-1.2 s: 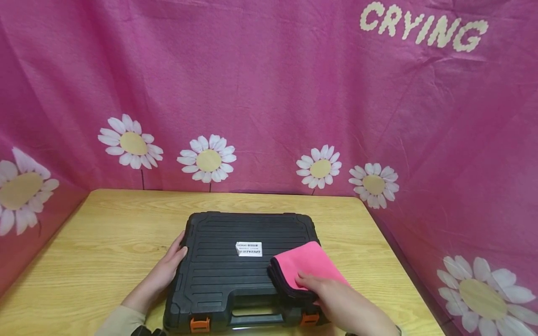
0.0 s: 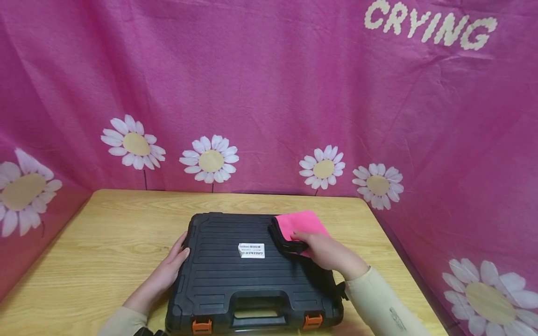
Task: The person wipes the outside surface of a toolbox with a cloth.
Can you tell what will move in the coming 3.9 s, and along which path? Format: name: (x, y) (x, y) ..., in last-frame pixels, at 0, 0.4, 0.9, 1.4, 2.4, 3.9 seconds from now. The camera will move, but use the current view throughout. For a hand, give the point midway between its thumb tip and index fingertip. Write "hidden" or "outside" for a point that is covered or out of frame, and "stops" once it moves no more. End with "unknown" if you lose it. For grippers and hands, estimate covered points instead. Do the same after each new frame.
pink and black folded cloth: (298, 231) (298, 227) (298, 226) (323, 225) (348, 229) (349, 256)
right hand: (298, 239) (298, 233) (304, 230) (334, 218) (355, 224) (334, 260)

